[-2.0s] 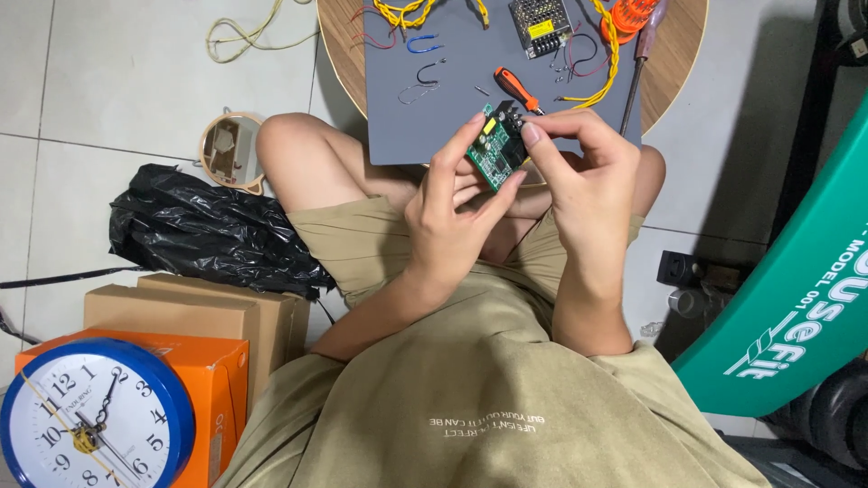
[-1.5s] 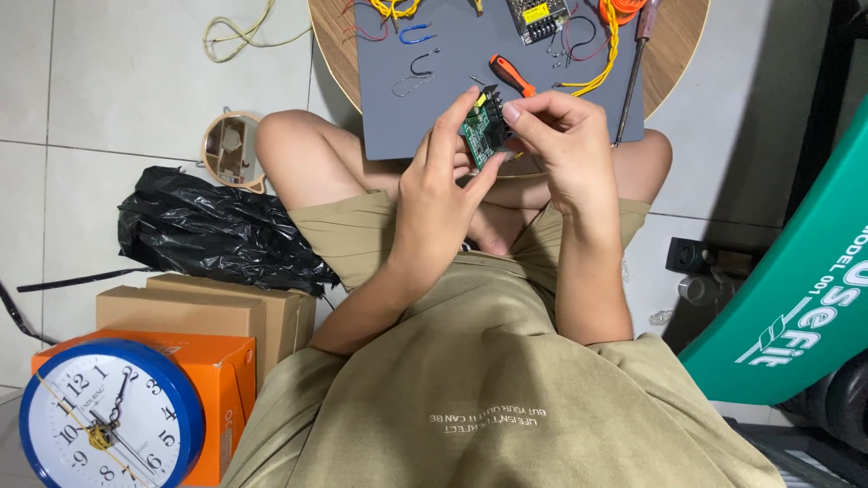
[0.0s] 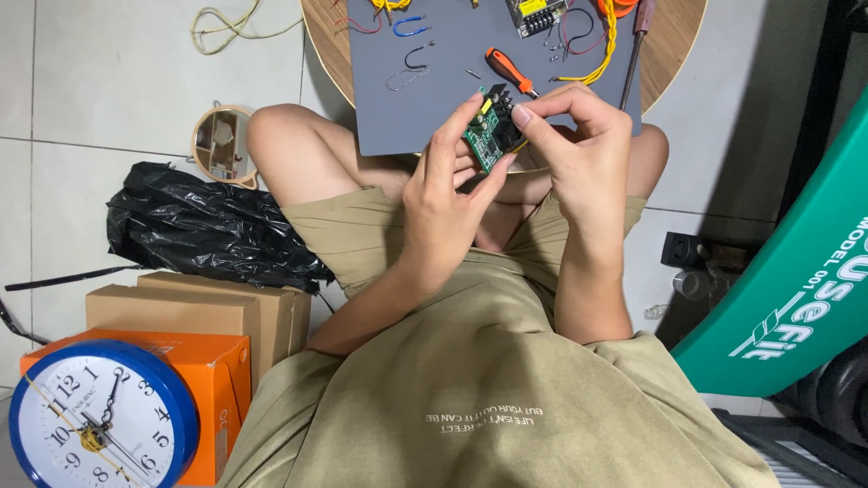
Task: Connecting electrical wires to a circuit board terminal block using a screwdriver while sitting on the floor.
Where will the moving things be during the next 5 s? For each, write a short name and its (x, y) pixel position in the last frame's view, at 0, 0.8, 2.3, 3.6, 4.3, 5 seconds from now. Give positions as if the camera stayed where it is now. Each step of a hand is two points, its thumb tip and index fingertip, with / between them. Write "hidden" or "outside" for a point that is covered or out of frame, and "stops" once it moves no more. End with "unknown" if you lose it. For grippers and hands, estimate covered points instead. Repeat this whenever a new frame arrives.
green circuit board with terminal block: (492, 129) (501, 135) (499, 140) (501, 174) (498, 178) (414, 168)
orange and black screwdriver handle: (510, 72) (510, 72) (510, 72) (510, 72) (510, 72) (496, 57)
left hand: (509, 165)/(474, 100) (516, 181)/(483, 110) (511, 179)/(485, 116) (511, 178)/(478, 144) (509, 182)/(471, 147) (416, 161)/(381, 139)
right hand: (520, 118)/(526, 113) (534, 128)/(538, 120) (532, 141)/(540, 132) (535, 179)/(547, 160) (535, 184)/(546, 161) (479, 87)/(481, 70)

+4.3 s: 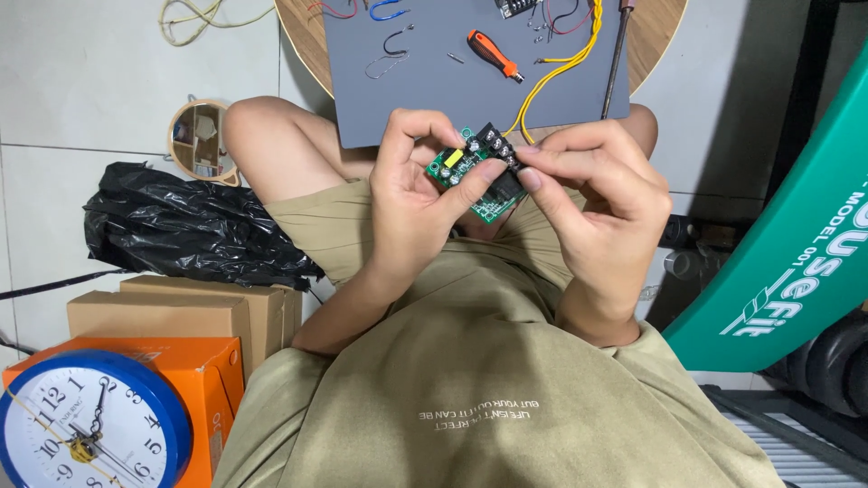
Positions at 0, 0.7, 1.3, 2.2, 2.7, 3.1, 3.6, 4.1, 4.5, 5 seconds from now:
green circuit board with terminal block: (479, 171) (392, 161) (403, 164) (414, 171) (416, 172) (416, 173) (421, 176) (421, 177) (420, 176) (423, 167)
orange and black screwdriver handle: (494, 54) (476, 40) (461, 65) stops
small metal screwdriver bit: (456, 58) (454, 58) (453, 88) (451, 165) (450, 165) (451, 165) (455, 168) (455, 168) (454, 165) (455, 149)
left hand: (491, 174)/(450, 139) (394, 154)/(356, 132) (412, 164)/(364, 143) (431, 174)/(382, 154) (433, 175)/(383, 157) (437, 177)/(386, 161) (441, 182)/(389, 169) (450, 177)/(395, 174) (454, 178)/(400, 170) (442, 169)/(401, 160)
right hand: (518, 175)/(528, 152) (459, 73)/(461, 54) (494, 112)/(494, 103) (458, 174)/(463, 172) (457, 171)/(460, 172) (463, 174)/(462, 170) (467, 177)/(469, 174) (463, 175)/(470, 172) (463, 170)/(467, 165) (466, 154)/(466, 150)

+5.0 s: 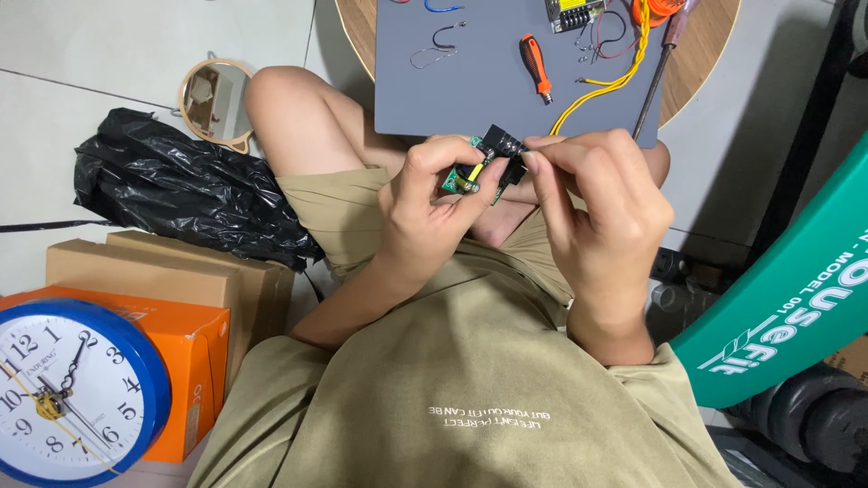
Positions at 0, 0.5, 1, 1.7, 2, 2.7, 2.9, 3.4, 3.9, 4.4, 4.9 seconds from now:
green circuit board with terminal block: (484, 163) (483, 157) (483, 151) (484, 147) (487, 149) (496, 161) (493, 160) (499, 161) (484, 130) (478, 146) (497, 156)
small metal screwdriver bit: (522, 149) hidden hidden hidden hidden hidden hidden hidden (565, 109) (574, 120) (539, 139)
left hand: (498, 168)/(468, 152) (494, 161)/(468, 142) (496, 154)/(469, 131) (497, 153)/(472, 128) (499, 157)/(474, 128) (510, 165)/(486, 126) (508, 161)/(482, 126) (510, 163)/(486, 126) (485, 142)/(464, 91) (481, 150)/(458, 104) (499, 170)/(476, 128)
right hand: (532, 156)/(538, 153) (530, 140)/(533, 143) (529, 123)/(541, 135) (526, 113)/(551, 152) (525, 110)/(561, 160) (518, 111)/(559, 146) (536, 118)/(555, 142) (542, 122)/(566, 149) (582, 104)/(597, 108) (586, 117)/(584, 115) (550, 142)/(551, 138)

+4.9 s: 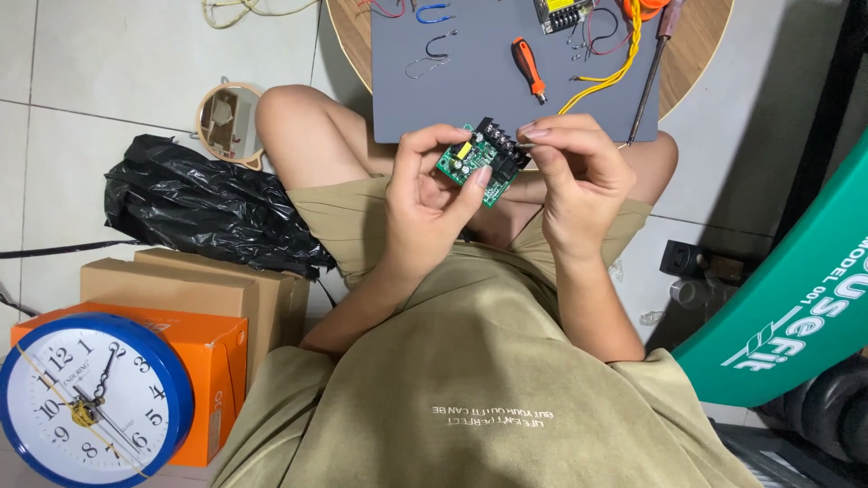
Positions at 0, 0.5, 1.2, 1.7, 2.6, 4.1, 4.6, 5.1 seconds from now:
green circuit board with terminal block: (483, 161) (482, 159) (476, 161) (400, 133) (406, 122) (491, 157) stops
small metal screwdriver bit: (523, 144) (516, 141) hidden hidden hidden (468, 86) stops
left hand: (485, 174)/(461, 136) (487, 174)/(465, 137) (476, 169)/(456, 130) (395, 140)/(379, 102) (403, 126)/(378, 83) (511, 184)/(485, 148) (497, 191)/(466, 137) (495, 192)/(467, 125)
right hand: (533, 145)/(535, 142) (519, 142)/(524, 139) (527, 123)/(531, 157) (474, 80)/(474, 72) (472, 25)/(471, 18) (526, 157)/(545, 143) (530, 165)/(544, 139) (536, 162)/(544, 145)

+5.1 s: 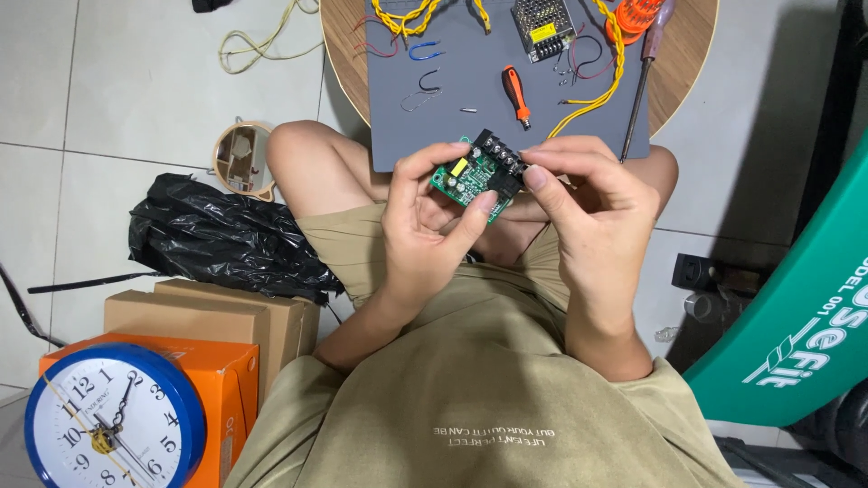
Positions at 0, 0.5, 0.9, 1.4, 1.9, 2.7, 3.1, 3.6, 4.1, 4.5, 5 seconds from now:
green circuit board with terminal block: (479, 175) (452, 165) (430, 155) (447, 155) (463, 158) (471, 164) (473, 162) (473, 165) (479, 169) (478, 175) (479, 185)
left hand: (490, 208)/(456, 148) (459, 191)/(449, 131) (445, 170)/(436, 122) (449, 171)/(444, 121) (471, 173)/(448, 125) (479, 182)/(458, 138) (482, 178)/(458, 135) (484, 179)/(458, 136) (489, 187)/(461, 142) (492, 195)/(464, 151) (488, 209)/(461, 163)
right hand: (527, 177)/(532, 160) (495, 176)/(487, 159) (452, 164)/(444, 161) (480, 155)/(476, 152) (501, 151)/(498, 146) (510, 153)/(506, 157) (510, 152)/(505, 153) (515, 152)/(506, 159) (517, 156)/(516, 156) (518, 168)/(522, 160) (521, 182)/(527, 168)

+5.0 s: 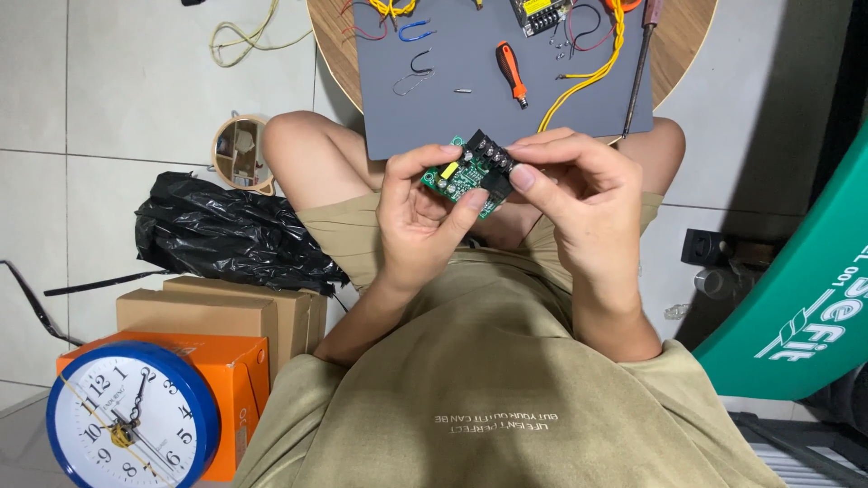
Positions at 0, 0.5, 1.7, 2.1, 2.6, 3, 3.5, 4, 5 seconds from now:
green circuit board with terminal block: (471, 172) (458, 166) (417, 166) (425, 152) (439, 153) (435, 158) (448, 156) (453, 166) (468, 157)
small metal screwdriver bit: (462, 91) (462, 91) (458, 95) (501, 145) (481, 160) (466, 170) (486, 162) (491, 164) hidden
left hand: (481, 197)/(451, 151) (469, 185)/(433, 136) (426, 189)/(387, 136) (435, 176)/(401, 123) (445, 170)/(430, 129) (442, 173)/(434, 131) (455, 167)/(439, 117) (459, 175)/(440, 129) (477, 175)/(457, 130)
right hand: (513, 167)/(519, 152) (572, 114)/(539, 115) (470, 103)/(464, 80) (509, 152)/(494, 109) (498, 160)/(472, 142) (478, 172)/(454, 155) (503, 165)/(481, 145) (508, 167)/(489, 150) (505, 147)/(503, 137)

